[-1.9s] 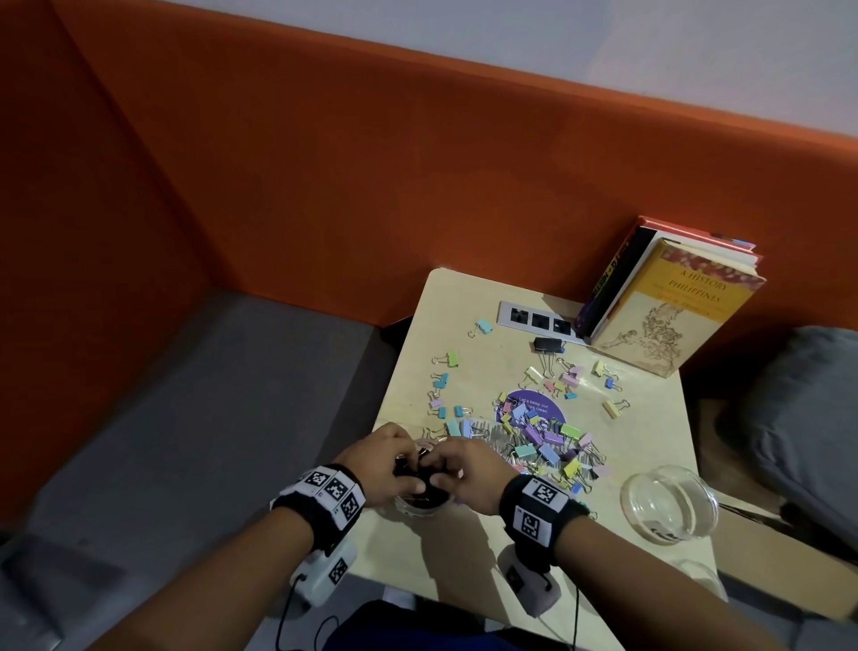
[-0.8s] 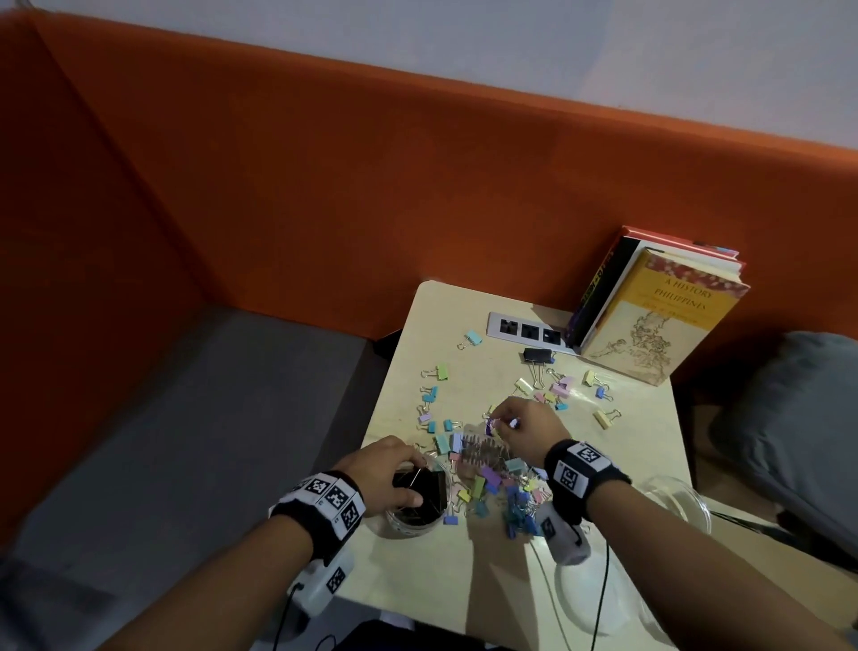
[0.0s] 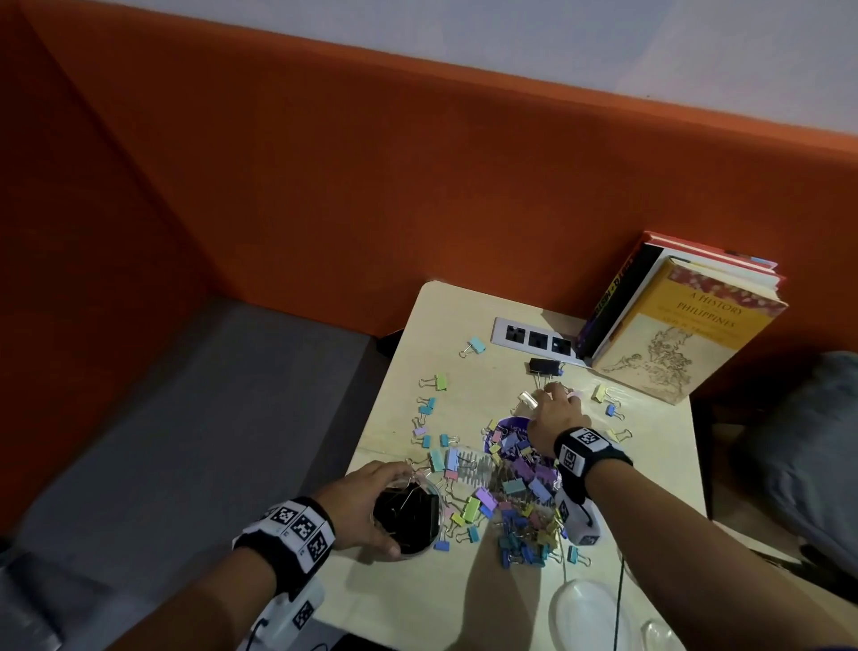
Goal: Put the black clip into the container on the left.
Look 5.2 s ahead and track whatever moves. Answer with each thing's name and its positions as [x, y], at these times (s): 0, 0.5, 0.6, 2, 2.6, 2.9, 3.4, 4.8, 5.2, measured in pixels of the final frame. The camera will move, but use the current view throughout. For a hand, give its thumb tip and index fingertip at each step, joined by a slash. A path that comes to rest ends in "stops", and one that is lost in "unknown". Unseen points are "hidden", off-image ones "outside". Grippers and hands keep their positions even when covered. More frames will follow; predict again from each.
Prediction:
large black binder clip: [544, 368] [522, 397] [523, 396] [436, 482] [426, 506] [413, 503] [420, 507] [408, 492] [402, 478]
left hand: [398, 551]/[412, 465] [399, 550]/[426, 465] [399, 550]/[424, 465] [405, 543]/[412, 462] [399, 569]/[411, 464] [404, 568]/[411, 464] [407, 571]/[410, 465] [403, 497]/[414, 472] [404, 480]/[413, 458]
right hand: [538, 423]/[537, 398] [524, 421]/[523, 402] [530, 427]/[525, 387] [438, 487]/[430, 469] [422, 495]/[439, 491] [410, 498]/[424, 496] [430, 523]/[434, 492] [431, 504]/[433, 474] [436, 504]/[438, 476]

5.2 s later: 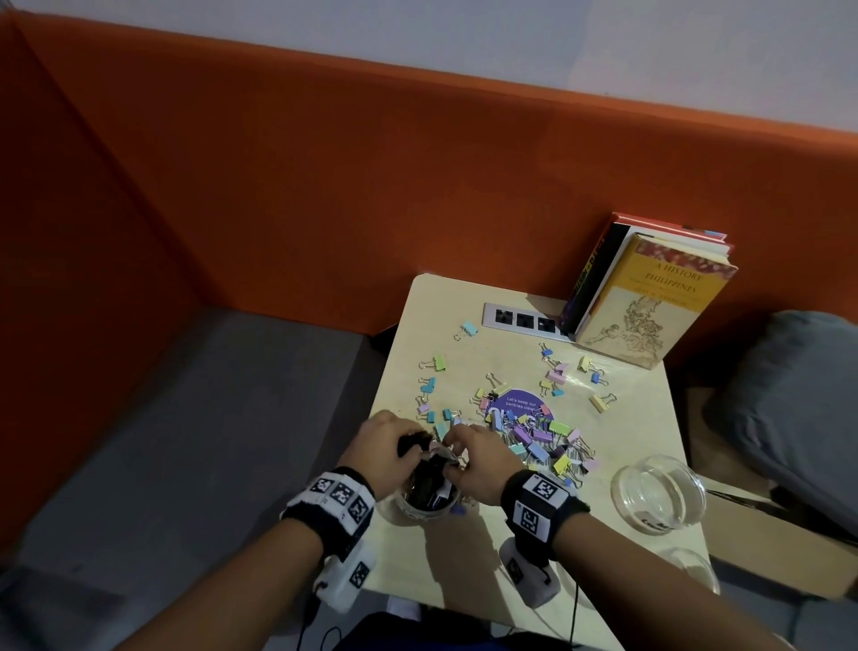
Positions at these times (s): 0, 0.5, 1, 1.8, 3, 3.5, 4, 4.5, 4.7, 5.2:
clear jar labeled LARGE with black clips: [428, 489] [428, 488] [428, 488] [430, 480] [433, 479] [437, 478] stops
large black binder clip: [414, 443] [411, 427] [408, 456] [408, 455] [417, 461] [409, 456] [413, 465] [417, 462] [416, 470] hidden
left hand: [417, 444]/[423, 425] [410, 435]/[411, 421] [421, 473]/[403, 455] [415, 458]/[409, 449] [417, 457]/[408, 454] [414, 461]/[407, 443] [420, 478]/[406, 466] [420, 475]/[418, 450] [417, 482]/[414, 462] [423, 476]/[419, 455]
right hand: [447, 465]/[446, 442] [436, 442]/[430, 433] [434, 452]/[428, 445] [447, 473]/[454, 436] [448, 462]/[460, 451] [440, 503]/[454, 426] [450, 461]/[465, 453] [442, 483]/[459, 446] [450, 476]/[459, 448] [448, 489]/[464, 457]

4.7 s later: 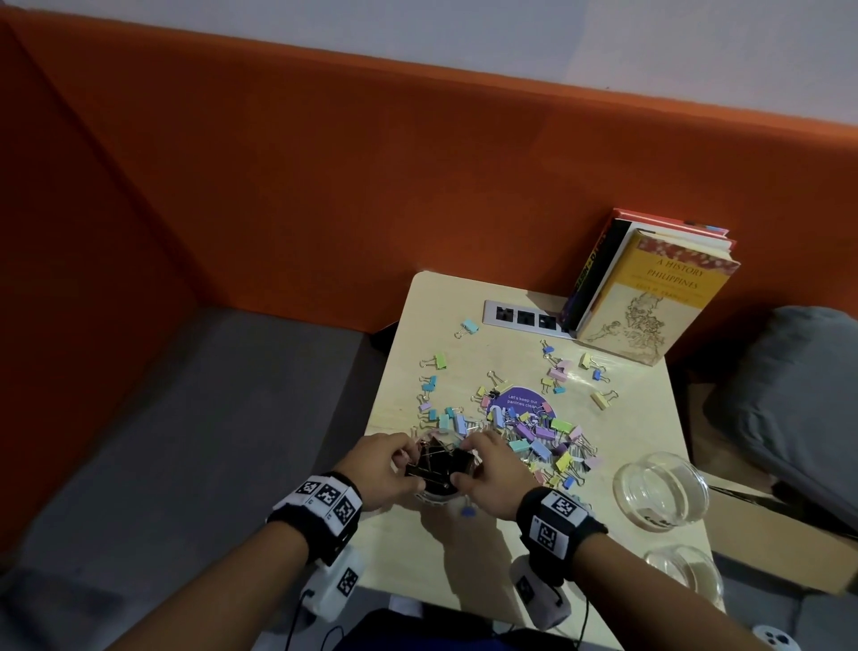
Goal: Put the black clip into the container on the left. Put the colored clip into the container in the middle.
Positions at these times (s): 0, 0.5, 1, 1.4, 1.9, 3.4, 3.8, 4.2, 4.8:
clear jar labeled LARGE with black clips: [440, 472] [443, 473] [440, 469] [497, 416] [631, 398] [648, 418] [660, 417] stops
clear plastic jar: [661, 493] [661, 493] [661, 493] [661, 493] [661, 493] [661, 493] [661, 493] [659, 496] [533, 436]
left hand: [419, 481]/[416, 461] [426, 475]/[421, 454] [421, 490]/[432, 440] [481, 434]/[480, 379] [621, 410]/[622, 357] [635, 427]/[640, 396] [642, 432]/[645, 424] [636, 503]/[634, 465] [517, 471]/[525, 395]
right hand: [452, 475]/[461, 447] [451, 488]/[466, 456] [448, 504]/[454, 422] [505, 449]/[524, 378] [645, 436]/[668, 366] [690, 438]/[689, 390] [719, 459]/[706, 434] [710, 524]/[692, 476] [569, 466]/[557, 425]

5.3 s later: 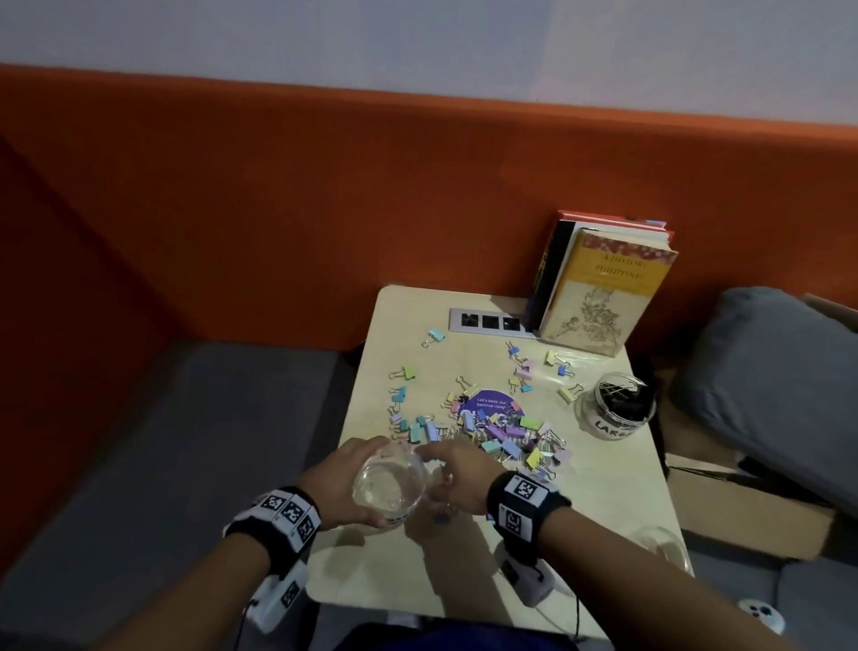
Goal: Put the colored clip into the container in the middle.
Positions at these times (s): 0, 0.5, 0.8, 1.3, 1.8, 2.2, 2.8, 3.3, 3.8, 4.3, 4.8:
clear plastic jar: [390, 483] [373, 501] [364, 512] [382, 490] [393, 485] stops
purple binder clip: [467, 457] [467, 457] [467, 457] [471, 460] [478, 465] [448, 445] [396, 496] stops
lime green binder clip: hidden [460, 478] [460, 478] [460, 478] [460, 478] [460, 478] [460, 478] [460, 478] [461, 477] [468, 470] [424, 462]
left hand: [388, 523]/[389, 436] [377, 509]/[384, 451] [378, 533]/[383, 441] [386, 532]/[385, 451] [394, 525]/[391, 451] stops
right hand: [429, 490]/[416, 451] [492, 446]/[487, 436] [482, 445]/[481, 434] [483, 459]/[478, 463] [481, 468]/[477, 464] [455, 445]/[454, 445] [483, 441]/[477, 435] [485, 473]/[483, 464] [473, 485]/[470, 466] [484, 474]/[469, 471] [434, 449]/[439, 449]

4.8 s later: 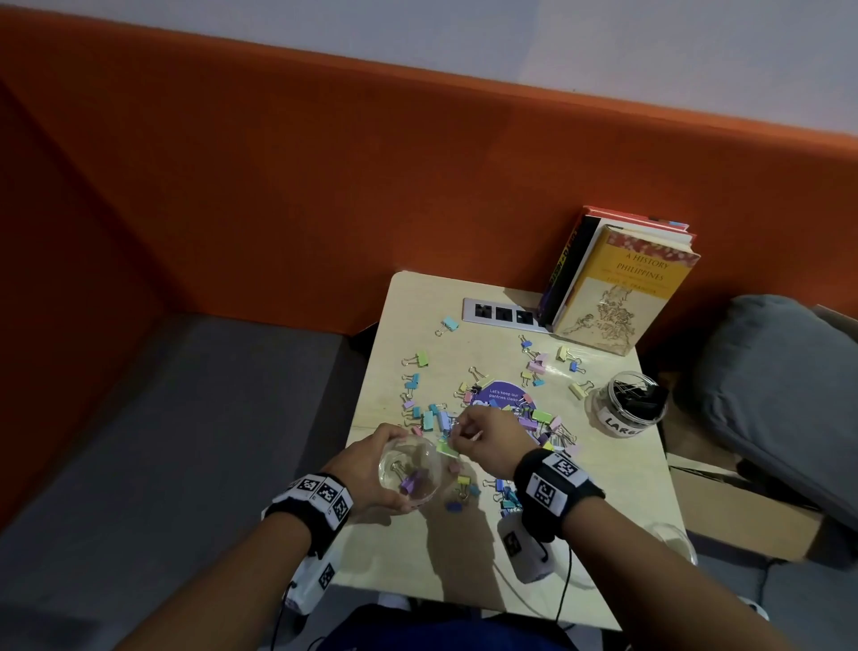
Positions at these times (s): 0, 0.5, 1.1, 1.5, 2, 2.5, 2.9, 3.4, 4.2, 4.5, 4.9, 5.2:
lime green binder clip: [446, 450] [405, 462] [406, 461] [405, 461] [406, 461] [405, 461] [405, 461] [404, 461] [393, 458] stops
yellow binder clip: hidden hidden hidden [534, 447] [531, 450] [524, 456] [513, 425] [457, 432] [410, 460] stops
lavender binder clip: hidden hidden [525, 434] [525, 434] [525, 434] [525, 434] hidden hidden hidden [520, 431] [515, 449] [513, 452]
right hand: [453, 438]/[457, 438] [484, 442]/[480, 440] [538, 458]/[536, 450] [538, 459]/[547, 442] [533, 457]/[538, 438] [523, 467]/[532, 446] [515, 430]/[511, 420] [460, 435]/[458, 428] [512, 454]/[499, 453] [521, 438]/[525, 415] [533, 450]/[518, 443] [533, 455]/[520, 446]

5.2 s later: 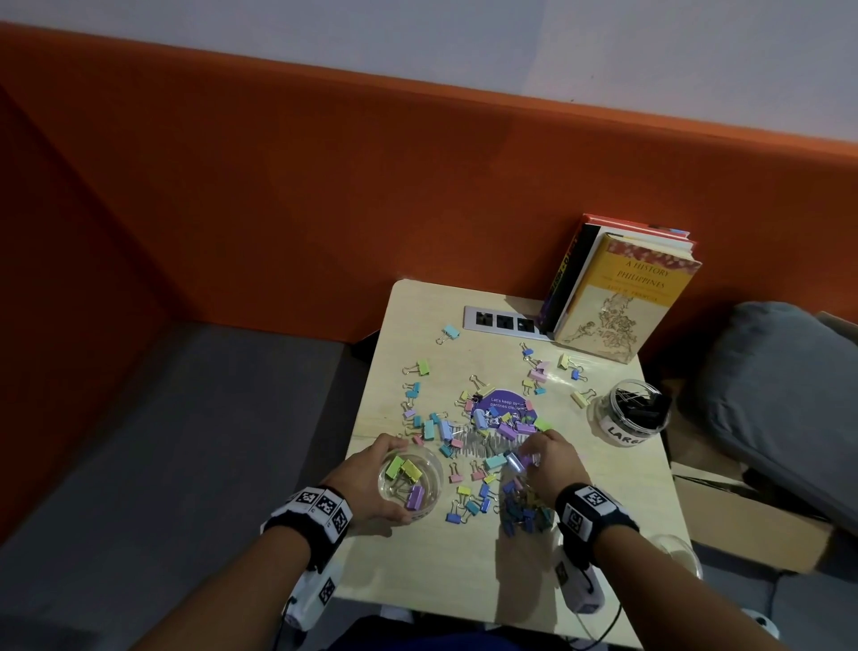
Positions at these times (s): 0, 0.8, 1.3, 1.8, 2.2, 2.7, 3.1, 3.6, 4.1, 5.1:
lavender binder clip: [515, 462] [402, 471] [384, 490] stops
teal binder clip: [495, 460] [495, 460] [495, 460] [488, 468] [479, 459] [399, 476] [401, 505] [387, 504] [385, 501] [396, 506]
light blue binder clip: [445, 430] [445, 430] [445, 430] [445, 430] [445, 430] [445, 430] [445, 430] [444, 434] [460, 451] [420, 477]
right hand: [534, 465]/[522, 455] [434, 447]/[431, 437] [511, 458]/[500, 448] [497, 466]/[492, 458] [493, 456]/[490, 458] [434, 454]/[434, 451] [486, 454]/[483, 457] [455, 452]/[439, 425] [463, 452]/[460, 446] [485, 453]/[484, 458]

